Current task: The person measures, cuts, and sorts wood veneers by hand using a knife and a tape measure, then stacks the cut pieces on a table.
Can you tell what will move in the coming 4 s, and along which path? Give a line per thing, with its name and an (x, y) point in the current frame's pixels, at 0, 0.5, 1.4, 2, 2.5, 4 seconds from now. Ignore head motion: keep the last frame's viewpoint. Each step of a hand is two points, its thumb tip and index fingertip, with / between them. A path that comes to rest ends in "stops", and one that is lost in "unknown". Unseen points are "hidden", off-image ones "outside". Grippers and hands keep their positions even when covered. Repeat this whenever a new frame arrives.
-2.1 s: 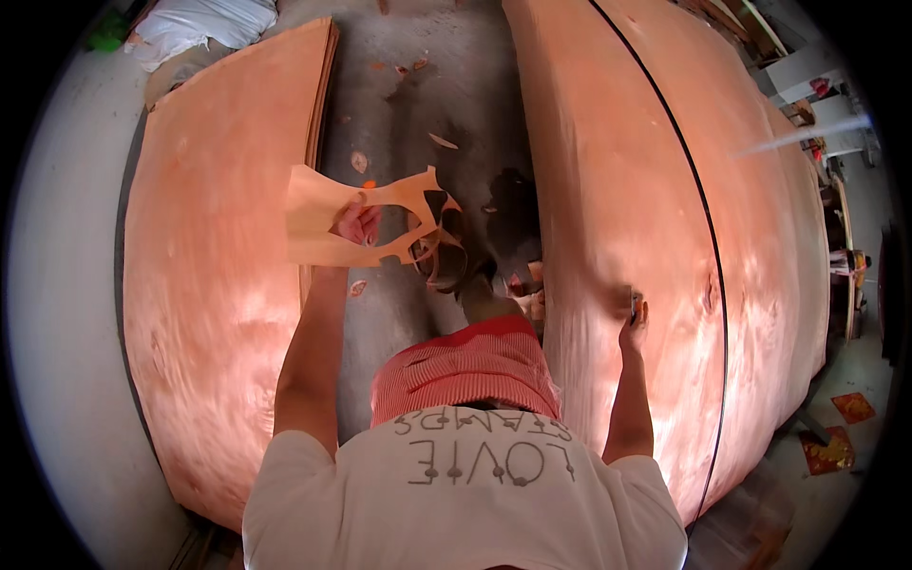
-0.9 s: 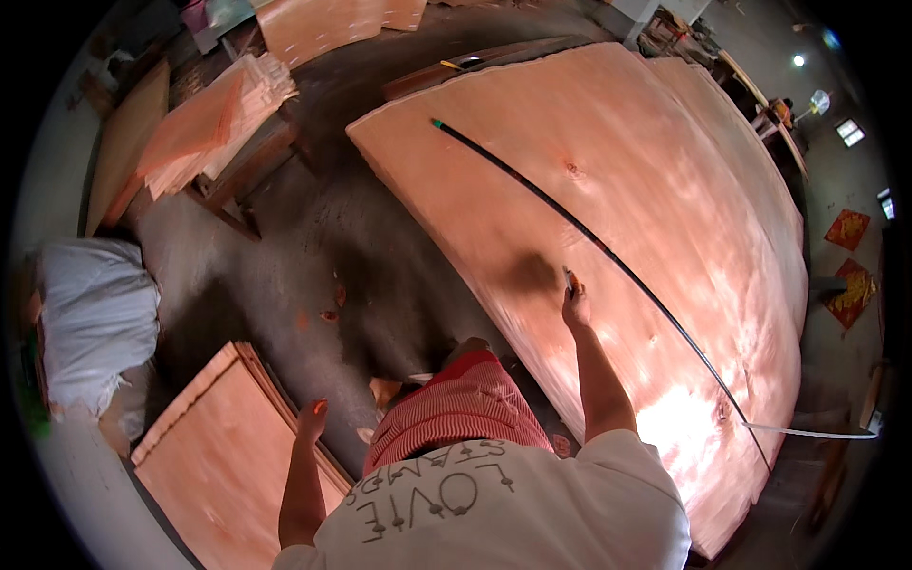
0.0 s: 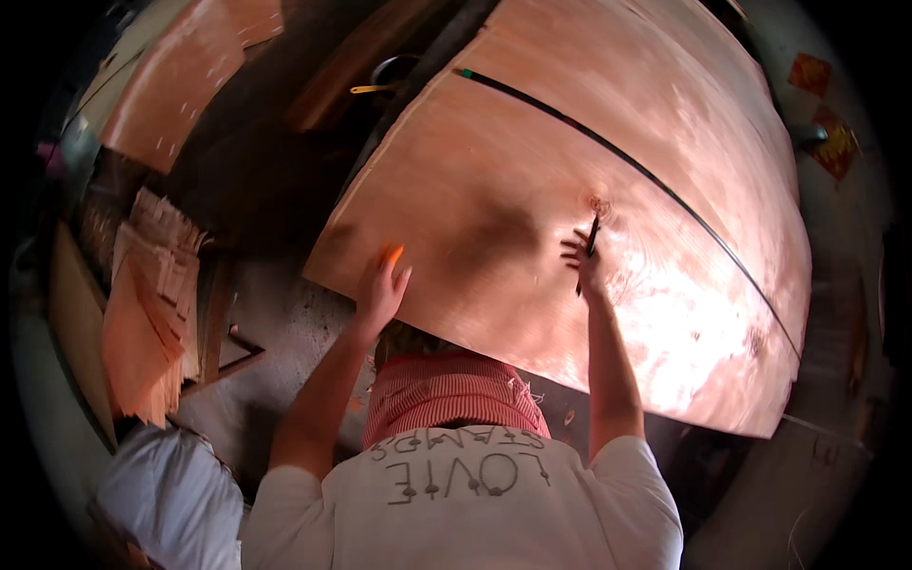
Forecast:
black utility knife: (590, 248) (580, 345) (783, 432) (791, 439) (779, 452) (728, 351)
white paper tape strip: (815, 422) (815, 422) (815, 422) (792, 429) (773, 441) (732, 339)
left hand: (408, 271)/(398, 249) (426, 248)/(422, 204) (539, 325)/(543, 301) (570, 339)/(572, 316) (559, 338)/(559, 316) (548, 354)/(546, 339)
right hand: (580, 242)/(575, 231) (568, 348)/(566, 338) (794, 422)/(797, 419) (799, 428)/(801, 419) (785, 444)/(787, 436) (737, 332)/(735, 336)

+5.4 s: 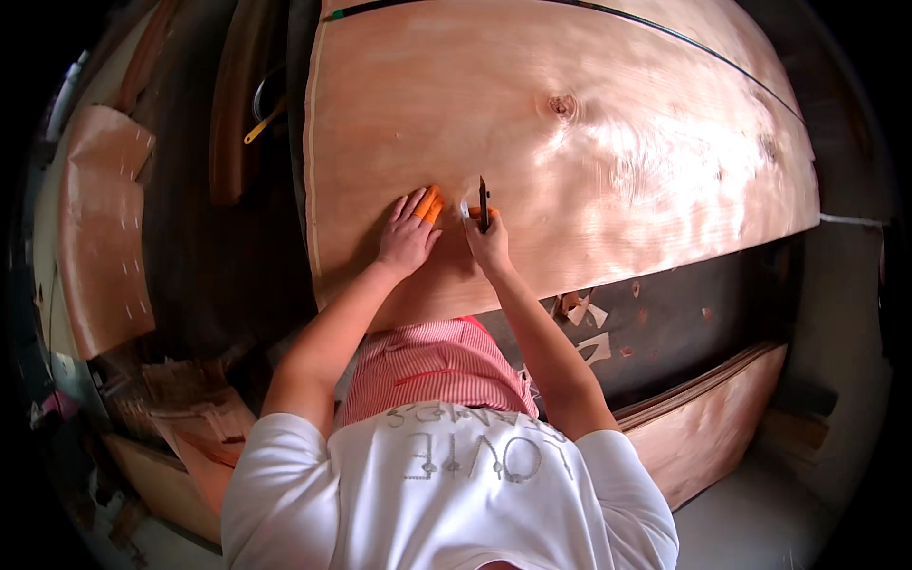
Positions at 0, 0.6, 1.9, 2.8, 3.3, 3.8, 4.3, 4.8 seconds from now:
black utility knife: (483, 204) (513, 226) (384, 149) (364, 342) (323, 229) (315, 237) (313, 321) (210, 461)
long black strip with green tip: (627, 17) (627, 17) (627, 17) (627, 17) outside outside outside (565, 42)
white paper tape strip: (466, 208) hidden (344, 114) stops
left hand: (437, 232)/(439, 202) (443, 234)/(441, 221) (329, 148)/(350, 108) (349, 64)/(361, 33) (355, 32)/(367, 18) (326, 43)/(339, 28) (360, 33)/(357, 19) (332, 158)/(340, 147)
right hand: (469, 219)/(474, 218) (510, 240)/(511, 244) (367, 157)/(370, 159) (353, 332)/(359, 323) (327, 229)/(339, 205) (323, 246)/(338, 220) (308, 323)/(332, 323) (211, 454)/(202, 471)

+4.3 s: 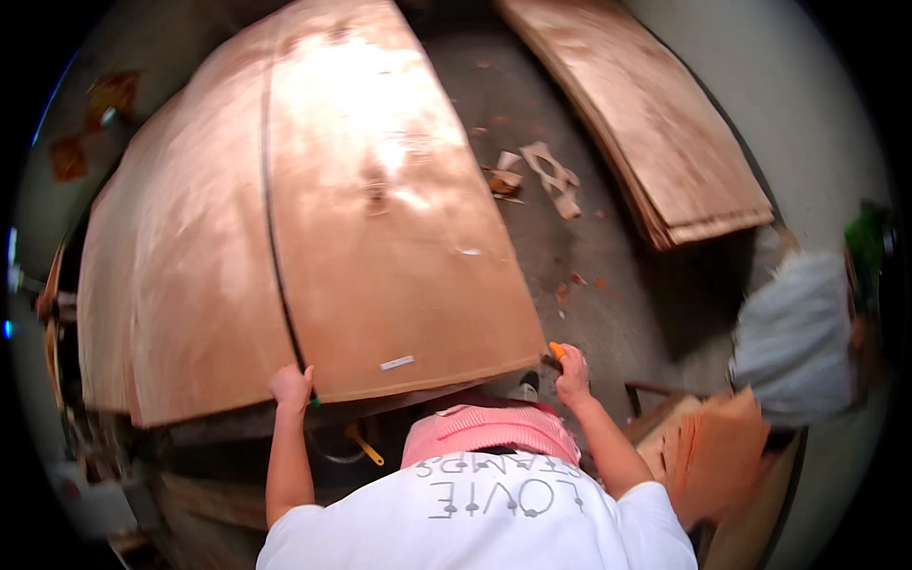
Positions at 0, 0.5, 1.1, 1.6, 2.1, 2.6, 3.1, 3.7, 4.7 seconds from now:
black utility knife: (556, 363) (697, 464) (688, 478) (688, 477) (681, 477) (736, 500) (767, 499) (690, 495) hidden
long black strip with green tip: (266, 192) (410, 174) stops
bunch of small orange veneer sheets: (712, 456) (712, 456) (733, 450) (734, 452) (733, 450) (747, 465) (771, 474) (742, 454) (841, 414)
left hand: (311, 371)/(296, 376) (427, 365)/(417, 363) (469, 351)/(460, 345) (475, 361)/(468, 354) (490, 364)/(484, 357) (497, 368)/(493, 362) (506, 362)/(504, 356) (514, 355)/(512, 350) (544, 361)/(543, 357)
right hand: (558, 368)/(554, 347) (690, 462)/(707, 471) (678, 480)/(694, 481) (680, 477)/(697, 479) (676, 481)/(689, 475) (733, 503)/(740, 501) (764, 504)/(771, 501) (691, 500)/(696, 495) unknown

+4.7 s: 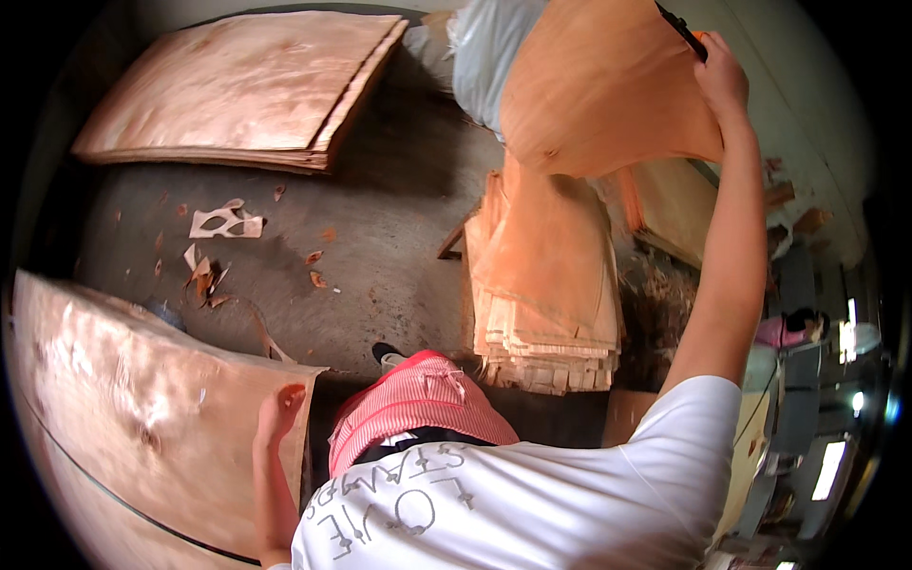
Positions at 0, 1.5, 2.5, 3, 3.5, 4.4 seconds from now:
black utility knife: (687, 36) hidden outside outside outside (294, 537)
bunch of small orange veneer sheets: (606, 85) (132, 486) outside outside outside outside
left hand: (301, 396)/(300, 391) (237, 479)/(230, 472) outside outside outside outside

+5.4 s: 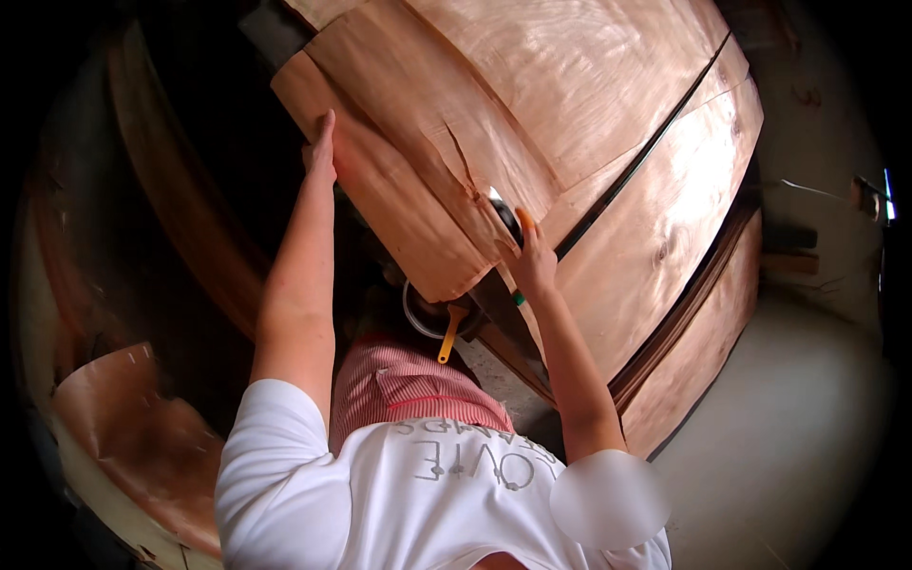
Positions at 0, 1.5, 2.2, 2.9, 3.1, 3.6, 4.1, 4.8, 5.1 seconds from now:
black utility knife: (507, 219) (621, 350) (564, 205) (516, 203) (512, 198) (510, 195) (514, 192) (547, 187) (550, 186)
bunch of small orange veneer sheets: (413, 150) (444, 120) (437, 136) (439, 135) (428, 134) (443, 143) (446, 144) (446, 138) (445, 134)
yellow-handled brush: (450, 333) (450, 333) (450, 333) (450, 333) (450, 333) (442, 323) (426, 309) (405, 169) (322, 92)
left hand: (332, 111)/(321, 131) (401, 118)/(389, 124) (420, 160)/(416, 165) (409, 192)/(411, 201) (406, 289)/(398, 296) (436, 340)/(434, 348) (414, 312)/(406, 314) (383, 170)/(373, 176) (306, 98)/(299, 107)
right hand: (508, 235)/(520, 213) (610, 343)/(616, 341) (550, 210)/(546, 203) (506, 218)/(530, 187) (502, 218)/(523, 188) (514, 205)/(523, 197) (520, 201)/(522, 192) (545, 191)/(544, 184) (547, 192)/(545, 185)

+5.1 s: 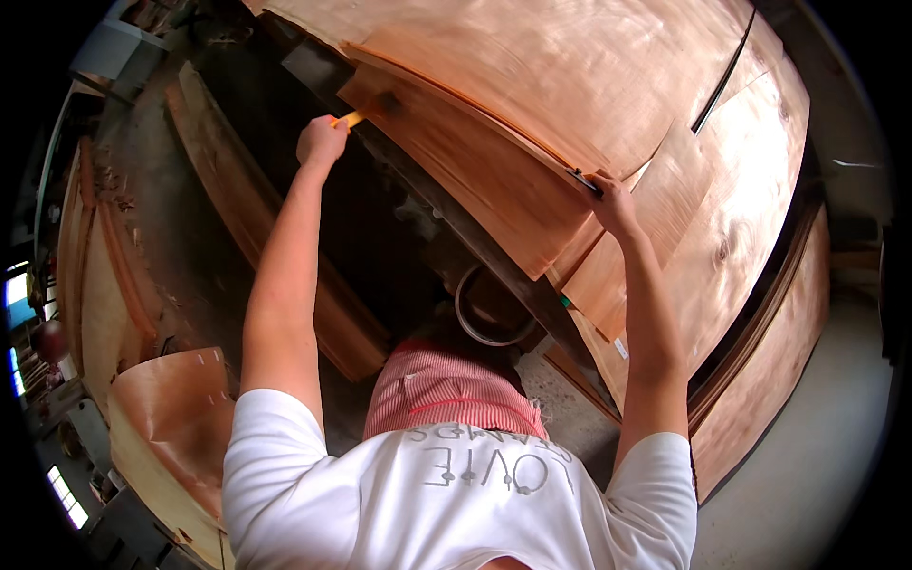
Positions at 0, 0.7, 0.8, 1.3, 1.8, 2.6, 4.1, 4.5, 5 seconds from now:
black utility knife: (587, 182) (586, 185) (585, 185) (582, 186) (562, 202) (574, 212) (575, 154) (572, 246) (555, 323)
bunch of small orange veneer sheets: (477, 142) (472, 138) (472, 139) (473, 141) (464, 147) (467, 154) (459, 148) (457, 189) (468, 261)
yellow-handled brush: (358, 115) (357, 138) (332, 121) (419, 197) (481, 327) (473, 319) (473, 319) (473, 319) hidden
left hand: (346, 122)/(341, 130) (344, 150)/(344, 163) (324, 132)/(326, 144) (404, 213)/(406, 224) (463, 332)/(460, 334) (447, 297)/(440, 283) (453, 196)/(450, 201) (431, 227)/(431, 226) (447, 291)/(459, 281)
right hand: (584, 188)/(583, 182) (579, 187)/(581, 185) (580, 188)/(582, 187) (580, 192)/(578, 185) (578, 210)/(571, 197) (577, 221)/(578, 204) (562, 177)/(572, 181) (550, 239)/(558, 251) (534, 346)/(537, 345)

